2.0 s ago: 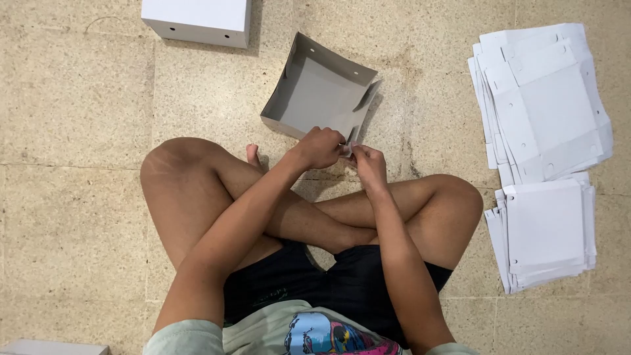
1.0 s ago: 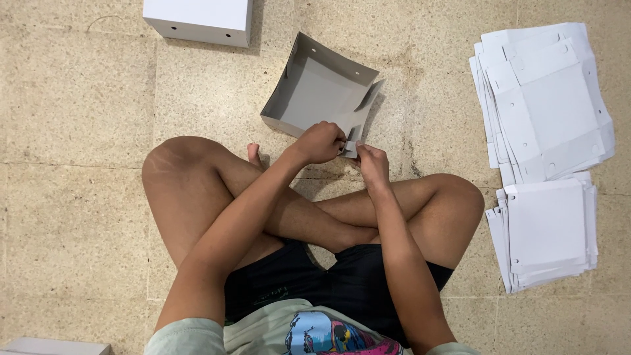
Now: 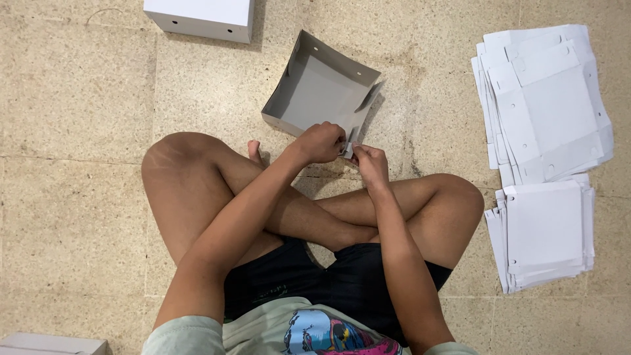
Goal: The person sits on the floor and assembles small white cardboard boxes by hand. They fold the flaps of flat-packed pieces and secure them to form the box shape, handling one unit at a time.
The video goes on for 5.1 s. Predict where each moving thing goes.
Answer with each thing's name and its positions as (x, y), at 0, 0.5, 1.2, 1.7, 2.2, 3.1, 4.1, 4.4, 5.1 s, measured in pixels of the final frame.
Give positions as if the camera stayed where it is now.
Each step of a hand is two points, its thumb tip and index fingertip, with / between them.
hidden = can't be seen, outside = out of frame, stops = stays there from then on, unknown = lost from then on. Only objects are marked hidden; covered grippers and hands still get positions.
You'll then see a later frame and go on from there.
open white cardboard box with gray interior: (322, 93) (322, 92) (320, 91) (321, 91) (321, 92) (319, 91) (324, 108) (322, 115) (307, 114)
left hand: (342, 144)/(341, 144) (341, 144)/(342, 142) (341, 144)/(344, 136) (342, 143)/(347, 130) (343, 142)/(347, 129) (345, 144)/(347, 130) (342, 164)/(343, 148) (340, 170)/(343, 148) (353, 146)/(355, 139)
right hand: (357, 148)/(350, 152) (355, 144)/(351, 147) (351, 149)/(346, 146) (349, 153)/(345, 144) (343, 153)/(346, 145) (344, 154)/(342, 146) (368, 150)/(395, 121) (365, 147)/(382, 126) (363, 138)/(362, 135)

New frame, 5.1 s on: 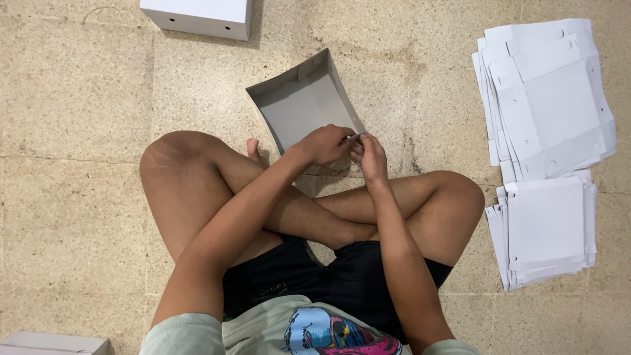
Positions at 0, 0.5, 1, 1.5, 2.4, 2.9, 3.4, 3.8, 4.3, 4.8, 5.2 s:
left hand: (353, 143)/(355, 136) (355, 137)/(358, 139) (353, 142)/(358, 141) (350, 139)/(354, 137) (351, 135)/(356, 134) (347, 136)/(355, 127) (350, 138)/(356, 131) (352, 145)/(358, 137) (350, 149)/(358, 139) (344, 150)/(354, 139) (347, 151)/(352, 149)
right hand: (363, 135)/(362, 132) (359, 132)/(353, 137) (354, 135)/(351, 140) (358, 138)/(354, 142) (359, 137)/(357, 140) (359, 136)/(357, 139) (359, 136)/(358, 139) (362, 137)/(360, 140) (359, 138)/(358, 141) (361, 142)/(359, 138) (354, 152)/(360, 139)

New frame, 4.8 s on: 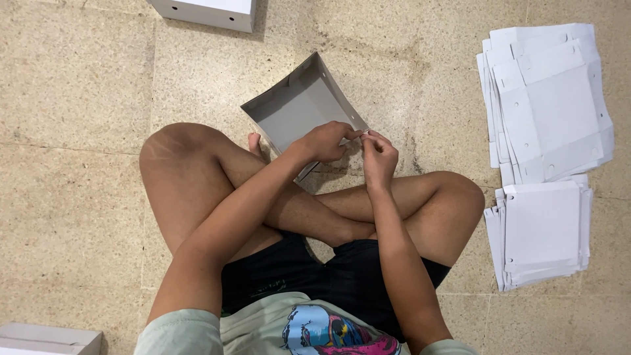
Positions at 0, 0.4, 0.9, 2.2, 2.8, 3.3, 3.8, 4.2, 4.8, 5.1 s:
open white cardboard box with gray interior: (306, 114) (320, 107) (332, 97) (345, 91) (347, 85) (346, 87) (346, 87) (347, 88) (349, 89) (350, 92)
left hand: (347, 148)/(357, 137) (349, 149)/(354, 147) (314, 141)/(318, 140) (312, 139)/(319, 136) (312, 129)/(318, 129) (312, 132)/(317, 130) (310, 134)/(315, 130) (317, 130)/(336, 118) (312, 118)/(306, 111) (313, 115)/(310, 110)
right hand: (363, 140)/(362, 136) (356, 150)/(363, 137) (356, 149)/(354, 145) (356, 149)/(357, 148) (362, 142)/(364, 140) (361, 142)/(362, 142) (357, 145)/(358, 143) (357, 143)/(384, 110) (358, 137)/(371, 119) (361, 138)/(366, 125)

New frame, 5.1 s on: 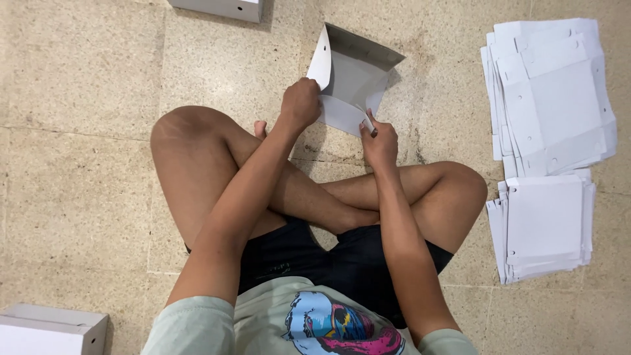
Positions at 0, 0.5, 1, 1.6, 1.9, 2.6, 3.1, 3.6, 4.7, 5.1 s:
open white cardboard box with gray interior: (353, 80) (359, 80) (358, 78) (357, 77) (358, 67) (353, 71) (356, 65) (336, 65) (354, 68) (338, 62)
left hand: (317, 103)/(314, 99) (320, 117)/(315, 74) (326, 106)/(332, 77) (318, 107)/(326, 81) (316, 98)/(302, 93) (335, 100)/(313, 70) (321, 99)/(301, 71) (307, 91)/(302, 90) (321, 102)/(307, 72) (324, 93)/(308, 96)
right hand: (364, 126)/(369, 114) (368, 135)/(398, 95) (364, 122)/(373, 86) (369, 124)/(382, 95) (370, 119)/(384, 102) (373, 116)/(390, 86) (375, 115)/(385, 90) (381, 113)/(413, 83) (369, 118)/(381, 102) (381, 122)/(378, 122)

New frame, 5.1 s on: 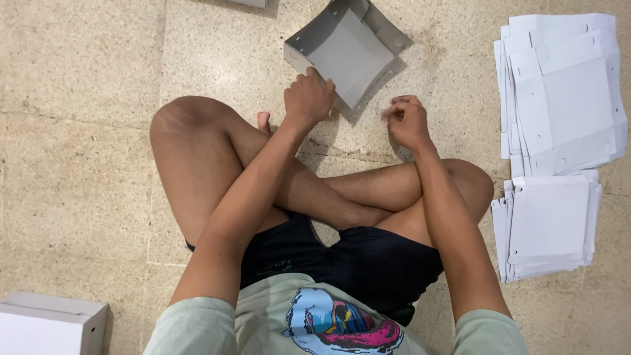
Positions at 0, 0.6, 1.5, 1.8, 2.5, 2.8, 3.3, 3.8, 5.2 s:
open white cardboard box with gray interior: (347, 51) (365, 60) (355, 47) (346, 54) (358, 61) (358, 57) (351, 56) (356, 65) (357, 62)
left hand: (331, 84)/(314, 86) (346, 115)/(330, 73) (329, 67)/(299, 78) (329, 87)/(307, 73) (331, 98)/(320, 67) (330, 93)/(313, 64) (314, 86)/(279, 43) (356, 93)/(322, 62) (321, 99)/(316, 76)
right hand: (390, 115)/(385, 115) (383, 107)/(400, 79) (391, 114)/(380, 112) (382, 117)/(408, 77) (380, 109)/(395, 84) (380, 109)/(393, 86) (386, 108)/(419, 74) (381, 105)/(400, 77) (378, 110)/(385, 93)

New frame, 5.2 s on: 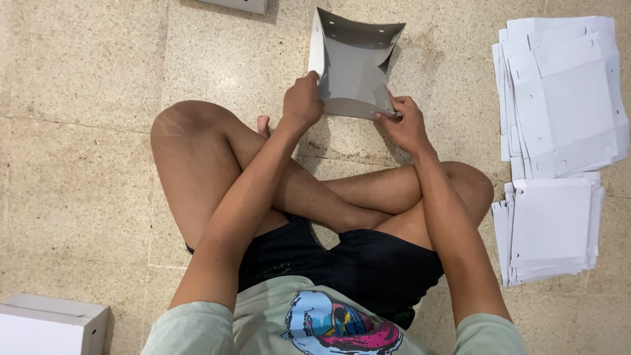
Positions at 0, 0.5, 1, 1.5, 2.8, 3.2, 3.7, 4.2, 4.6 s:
open white cardboard box with gray interior: (355, 66) (357, 67) (353, 52) (346, 52) (361, 65) (359, 65) (358, 66) (354, 68) (355, 72)
left hand: (319, 103)/(314, 80) (320, 97)/(320, 80) (319, 62)/(298, 71) (332, 68)/(302, 73) (334, 103)/(322, 68) (336, 98)/(321, 75) (336, 104)/(316, 75) (334, 97)/(318, 84) (331, 101)/(316, 88)
right hand: (376, 114)/(383, 97) (378, 112)/(381, 103) (381, 123)/(375, 126) (383, 118)/(386, 96) (382, 108)/(389, 97) (378, 106)/(395, 83) (375, 109)/(384, 102) (375, 112)/(384, 122) (374, 113)/(380, 120)

